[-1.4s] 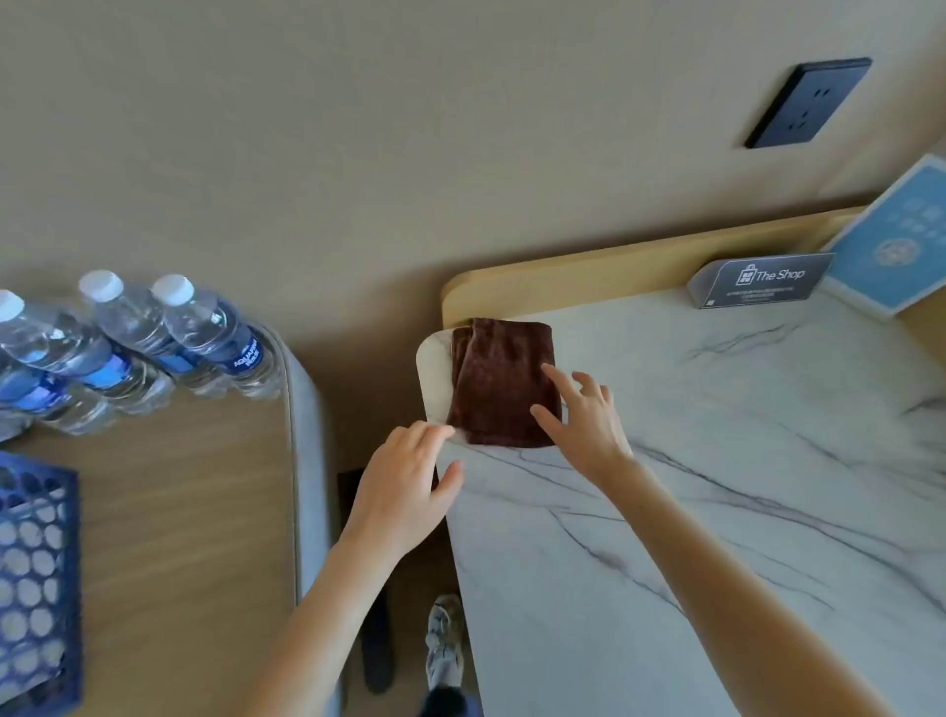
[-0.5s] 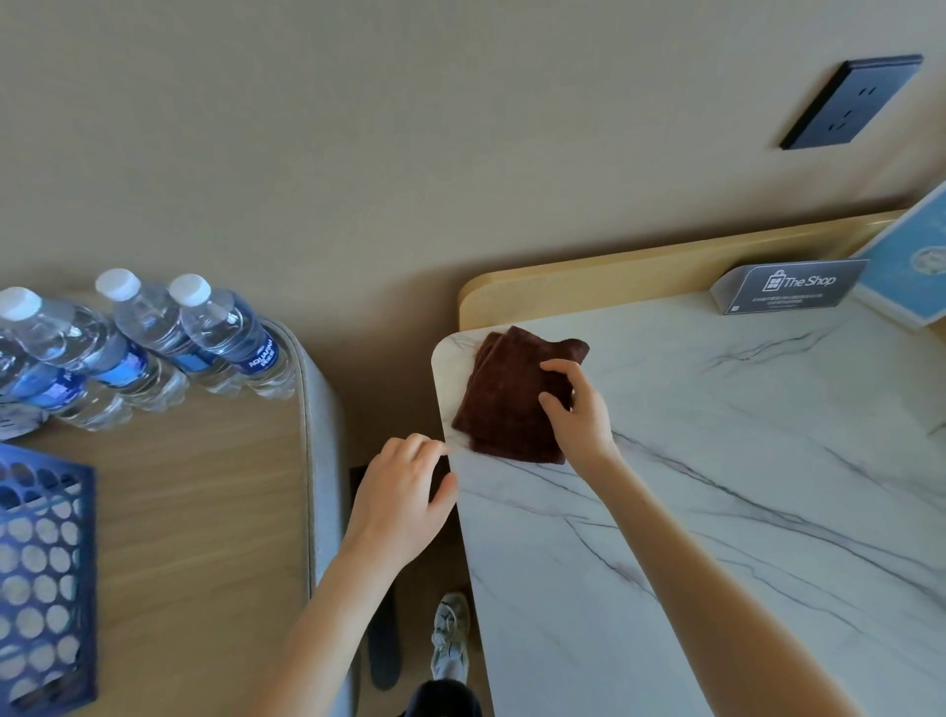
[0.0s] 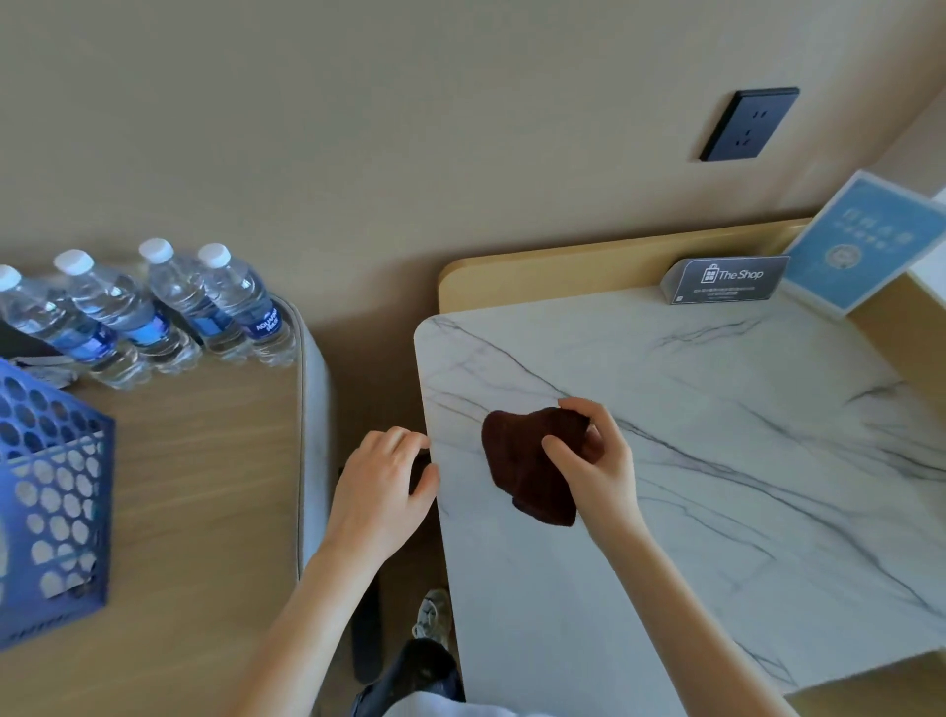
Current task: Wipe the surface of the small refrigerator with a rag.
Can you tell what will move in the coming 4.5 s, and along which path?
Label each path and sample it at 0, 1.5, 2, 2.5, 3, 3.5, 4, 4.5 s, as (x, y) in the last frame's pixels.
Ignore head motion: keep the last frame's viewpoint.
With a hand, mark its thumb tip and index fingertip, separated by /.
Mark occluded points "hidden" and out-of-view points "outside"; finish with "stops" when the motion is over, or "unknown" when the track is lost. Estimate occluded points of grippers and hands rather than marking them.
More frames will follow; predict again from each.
dark brown rag: (535, 461) outside hidden hidden hidden outside outside (721, 679)
left hand: (434, 465)/(429, 447) outside outside unknown
right hand: (550, 443)/(557, 405) outside outside unknown

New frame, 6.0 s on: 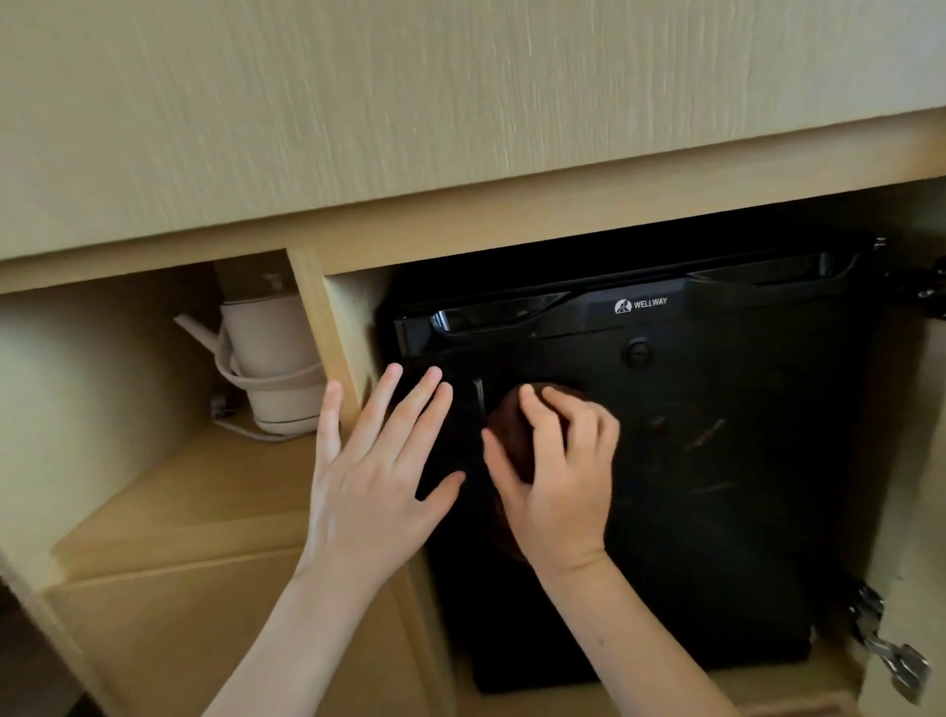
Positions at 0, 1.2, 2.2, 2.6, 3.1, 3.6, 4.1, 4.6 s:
dark brown rag: (517, 458) (522, 483) (479, 465) (498, 461) (712, 428) (661, 452) (697, 394) (738, 411)
left hand: (450, 464)/(433, 378) (440, 465)/(431, 378) (429, 459)/(420, 376) (435, 460)/(428, 376) (489, 443)/(482, 362) (501, 450)/(483, 367) (544, 447)/(527, 362) (536, 457)/(522, 367)
right hand: (498, 423)/(535, 393) (511, 422)/(529, 396) (474, 401)/(493, 376) (491, 398)/(510, 373) (734, 360)/(764, 346) (662, 381)/(688, 362) (675, 367)/(713, 341) (746, 344)/(787, 328)

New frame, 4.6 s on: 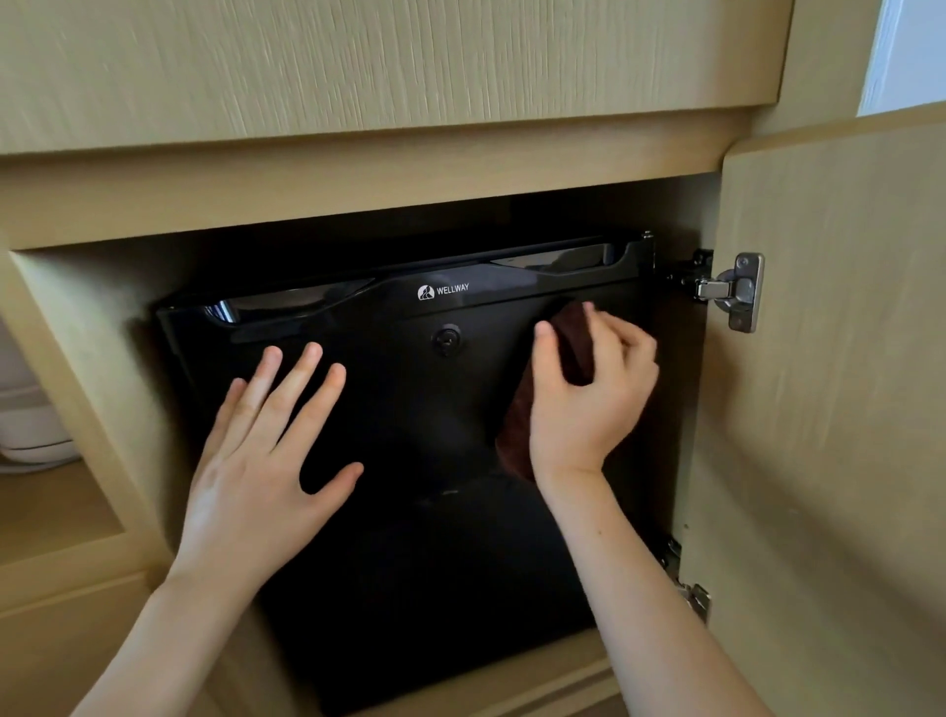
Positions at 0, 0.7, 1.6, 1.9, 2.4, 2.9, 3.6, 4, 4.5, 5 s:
dark brown rag: (544, 392) (557, 497) (520, 437) (555, 452) (517, 435) (495, 454) (450, 462) (553, 466) (547, 457) (563, 449)
left hand: (353, 457)/(330, 360) (341, 470)/(327, 369) (344, 473)/(327, 371) (346, 471)/(330, 368) (335, 477)/(324, 373) (333, 475)/(323, 384) (336, 477)/(326, 384) (337, 479)/(323, 386) (394, 465)/(377, 368) (400, 467)/(379, 369)
right hand: (546, 327)/(580, 312) (581, 426)/(605, 431) (516, 375)/(551, 362) (576, 374)/(601, 378) (520, 363)/(549, 361) (479, 389)/(509, 378) (430, 407)/(458, 389) (550, 402)/(579, 397) (554, 393)/(579, 394) (587, 378)/(610, 380)

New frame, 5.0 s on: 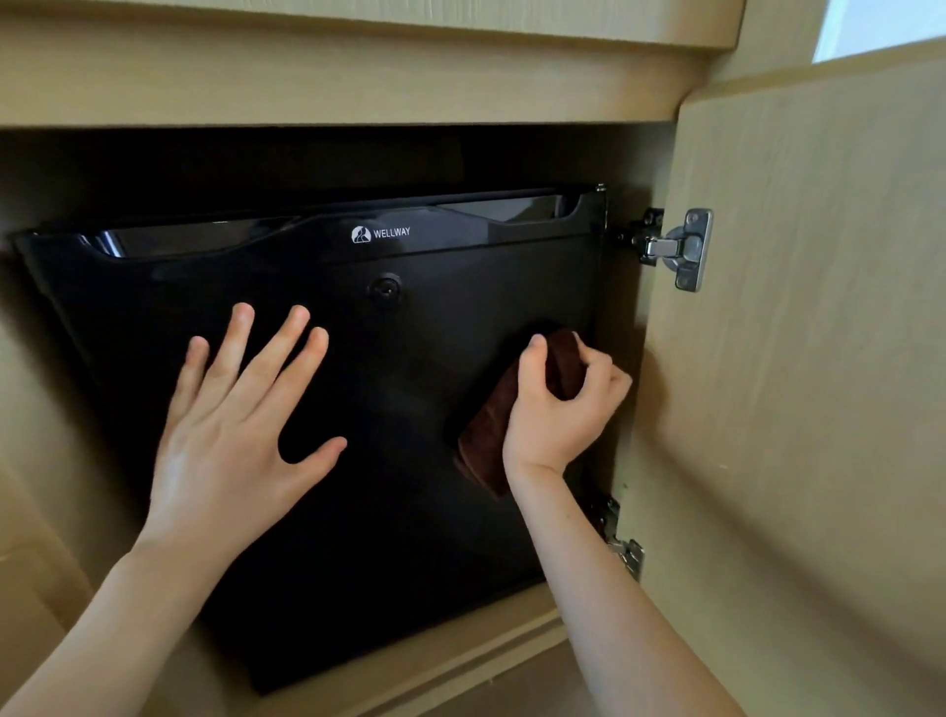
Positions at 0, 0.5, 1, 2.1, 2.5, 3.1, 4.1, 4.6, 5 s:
dark brown rag: (510, 411) (516, 400) (476, 421) (367, 428) (369, 427) (366, 440) (463, 356) (466, 366) (495, 518)
left hand: (335, 430)/(310, 322) (335, 436)/(310, 322) (339, 434)/(310, 321) (261, 452)/(243, 352) (241, 467)/(236, 358) (244, 469)/(236, 359) (295, 448)/(277, 344) (351, 427)/(332, 332) (358, 437)/(350, 349)
right hand: (536, 338)/(559, 341) (551, 322)/(570, 326) (508, 342)/(535, 345) (351, 363)/(389, 343) (340, 358)/(373, 337) (346, 372)/(383, 355) (491, 262)/(514, 278) (472, 310)/(520, 295) (534, 458)/(558, 462)

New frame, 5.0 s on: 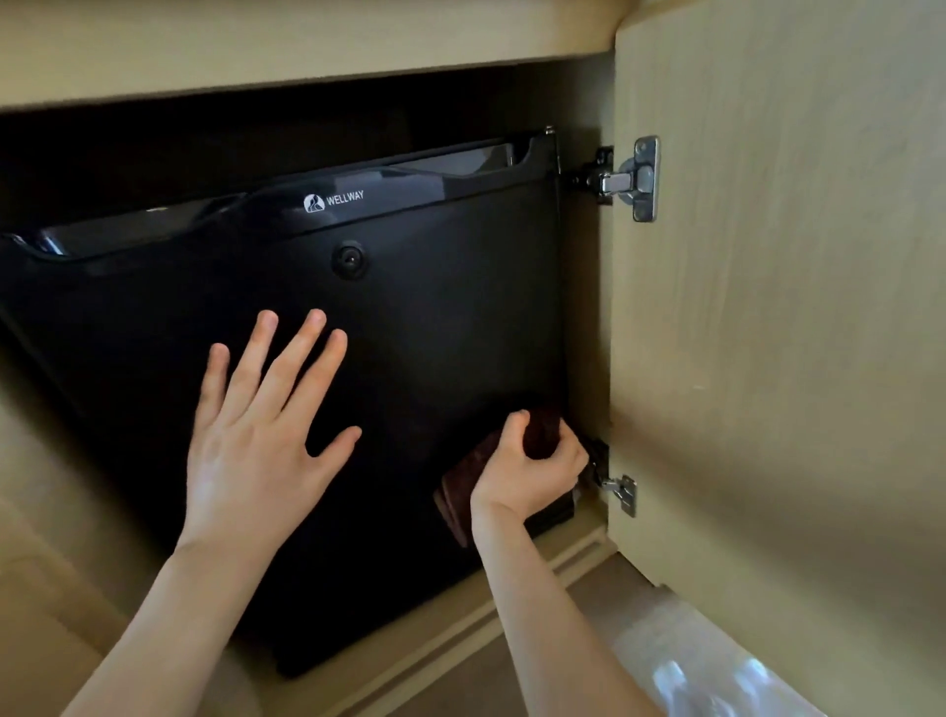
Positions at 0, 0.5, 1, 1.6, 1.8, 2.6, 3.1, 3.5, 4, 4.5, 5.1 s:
dark brown rag: (491, 473) (473, 408) (494, 419) (462, 432) (442, 448) (350, 514) (299, 531) (256, 455) (213, 511) (243, 546) (284, 502)
left hand: (343, 412)/(321, 324) (349, 419)/(326, 328) (348, 419)/(325, 329) (349, 423)/(328, 331) (304, 423)/(289, 338) (211, 444)/(191, 360) (136, 430)/(112, 345) (138, 427)/(114, 342) (135, 425)/(112, 341) (141, 423)/(116, 343) (143, 421)/(127, 344)
right hand: (520, 410)/(544, 410) (489, 345)/(513, 326) (520, 351)/(543, 336) (496, 360)/(523, 349) (469, 382)/(498, 368) (389, 442)/(424, 434) (328, 457)/(368, 443) (238, 392)/(285, 374) (231, 437)/(281, 425) (272, 462)/(314, 453) (315, 422)/(354, 419)

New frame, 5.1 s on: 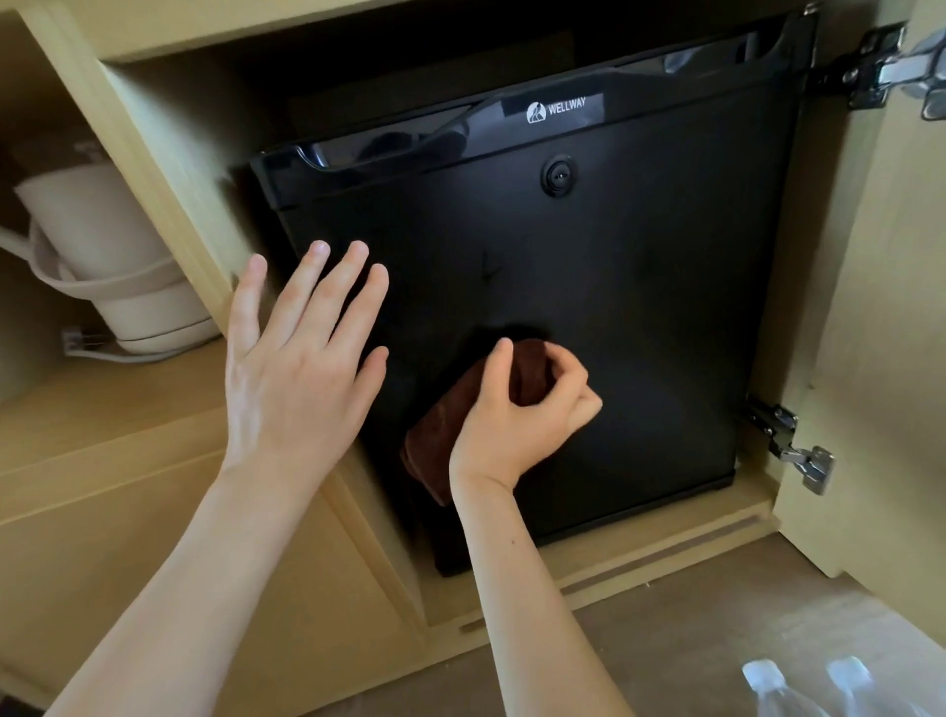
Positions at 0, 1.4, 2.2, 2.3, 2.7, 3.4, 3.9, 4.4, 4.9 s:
dark brown rag: (469, 417) (579, 506) (616, 428) (624, 411) (642, 427) (662, 392) (679, 386) (651, 472) (482, 528)
left hand: (367, 327)/(363, 255) (485, 374)/(483, 286) (527, 373)/(532, 291) (533, 374)/(540, 293) (539, 373)/(546, 290) (573, 373)/(577, 288) (568, 374)/(577, 287) (549, 379)/(562, 296) (464, 411)/(474, 331)
right hand: (500, 346)/(534, 347) (637, 459)/(651, 477) (677, 363)/(692, 374) (669, 344)/(692, 350) (708, 362)/(720, 376) (706, 320)/(728, 325) (726, 316)/(737, 325) (718, 425)/(722, 442) (540, 481)/(554, 495)

